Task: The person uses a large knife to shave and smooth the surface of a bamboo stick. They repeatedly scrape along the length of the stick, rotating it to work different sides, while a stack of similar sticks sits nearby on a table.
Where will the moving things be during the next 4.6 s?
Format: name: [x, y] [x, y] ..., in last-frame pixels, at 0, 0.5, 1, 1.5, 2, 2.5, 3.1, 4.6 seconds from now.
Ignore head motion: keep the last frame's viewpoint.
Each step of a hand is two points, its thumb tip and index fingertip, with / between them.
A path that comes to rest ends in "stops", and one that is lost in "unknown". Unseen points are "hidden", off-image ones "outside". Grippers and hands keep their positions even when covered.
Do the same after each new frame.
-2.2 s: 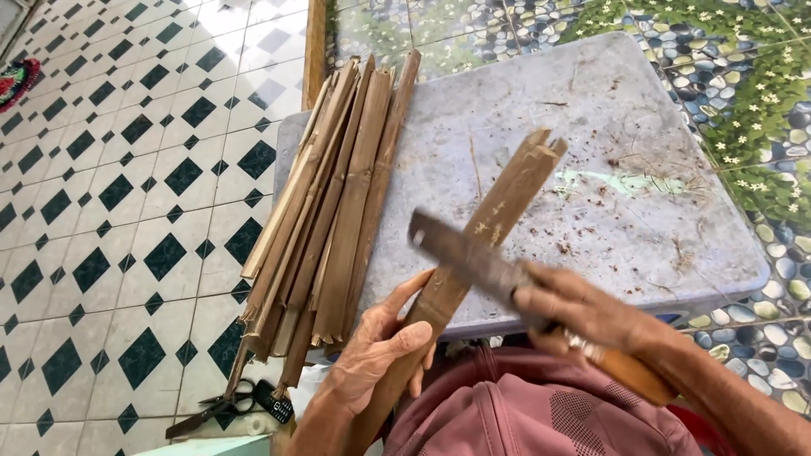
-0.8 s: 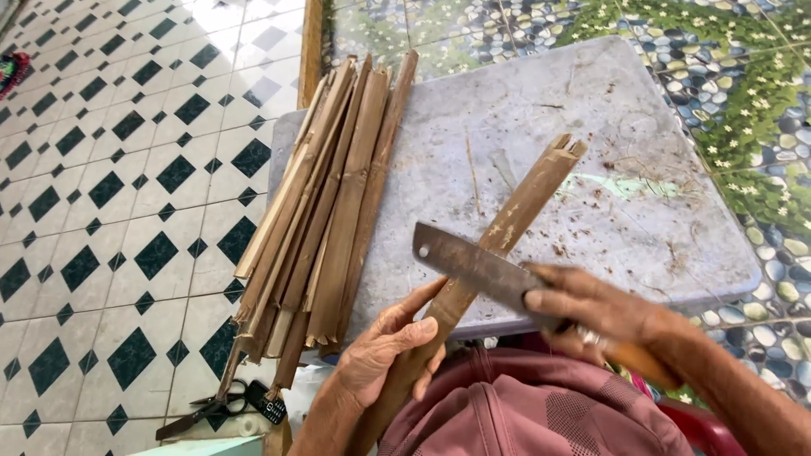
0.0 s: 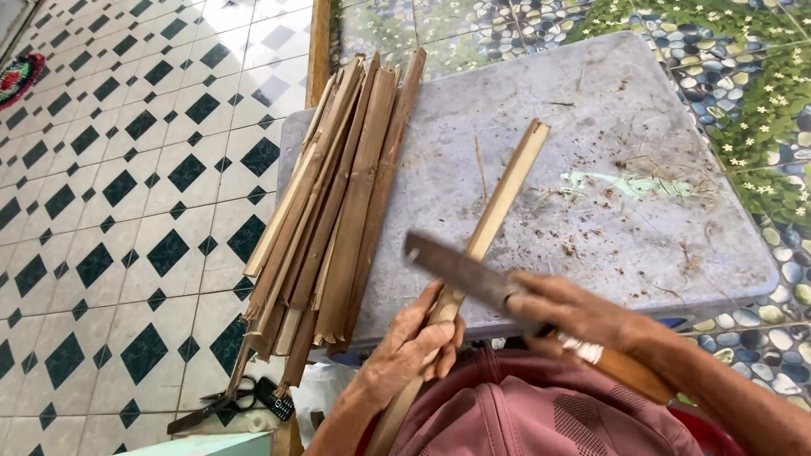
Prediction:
large knife with wooden handle: [526, 308] [564, 258] [520, 324] [570, 238] [632, 193] [553, 247] [607, 200] [573, 247]
split bamboo stick: [456, 289] [458, 300] [444, 290] [462, 293] [438, 290] [438, 294] [441, 313] [441, 291]
left hand: [453, 324]/[459, 286] [446, 344]/[455, 279] [439, 323]/[454, 305] [446, 346]/[466, 323] [424, 340]/[438, 317] [424, 323]/[430, 274] [416, 346]/[423, 297] [439, 322]/[451, 319]
right hand: [519, 303]/[500, 308] [560, 251]/[553, 268] [508, 314]/[487, 309] [559, 248]/[547, 258] [613, 184]/[630, 228] [539, 250]/[526, 258] [593, 193]/[583, 204] [571, 237]/[554, 244]

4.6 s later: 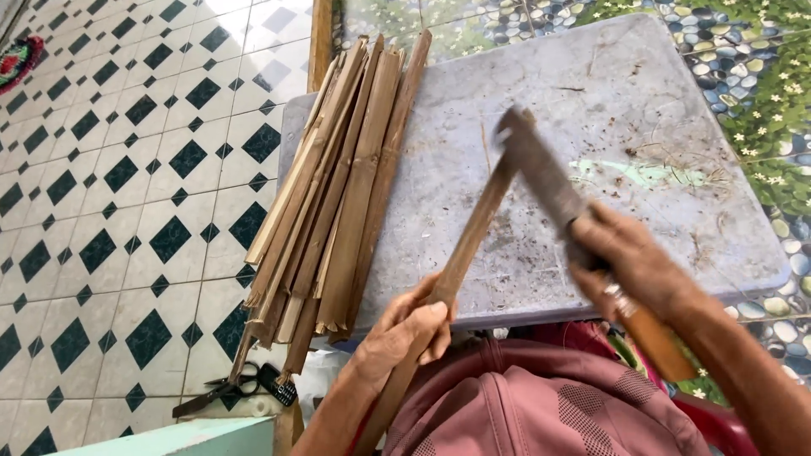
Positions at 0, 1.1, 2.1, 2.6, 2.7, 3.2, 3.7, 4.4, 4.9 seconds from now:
large knife with wooden handle: [584, 237] [559, 269] [529, 303] [529, 289] [542, 273] [598, 235] [619, 208] [580, 250] [515, 332]
split bamboo stick: [449, 281] [456, 292] [439, 285] [452, 285] [454, 285] [442, 300] [438, 284] [431, 273] [447, 279]
left hand: [446, 312]/[458, 310] [454, 330]/[478, 284] [449, 323]/[455, 319] [447, 323]/[457, 279] [449, 326]/[459, 262] [439, 332]/[448, 265] [423, 328]/[438, 265] [429, 310]/[432, 267] [444, 304]/[449, 296]
right hand: [583, 227]/[564, 234] [538, 263]/[541, 292] [518, 290]/[509, 302] [519, 279]/[505, 290] [524, 269]/[507, 283] [579, 216]/[577, 253] [602, 185]/[597, 242] [576, 233]/[571, 247] [491, 325]/[473, 329]

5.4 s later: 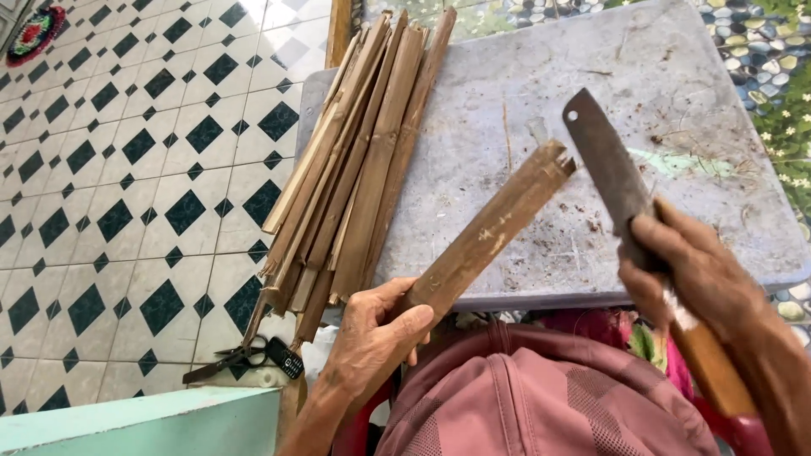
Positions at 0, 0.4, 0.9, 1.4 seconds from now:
large knife with wooden handle: [646, 241] [581, 280] [584, 286] [611, 261]
split bamboo stick: [441, 284] [467, 275] [479, 274] [470, 276]
left hand: [432, 310]/[440, 283] [460, 295]/[466, 272] [464, 300]/[476, 281] [456, 300]/[467, 276]
right hand: [625, 231]/[603, 242] [553, 277]/[555, 301] [567, 279]/[560, 293] [584, 259]/[578, 269]

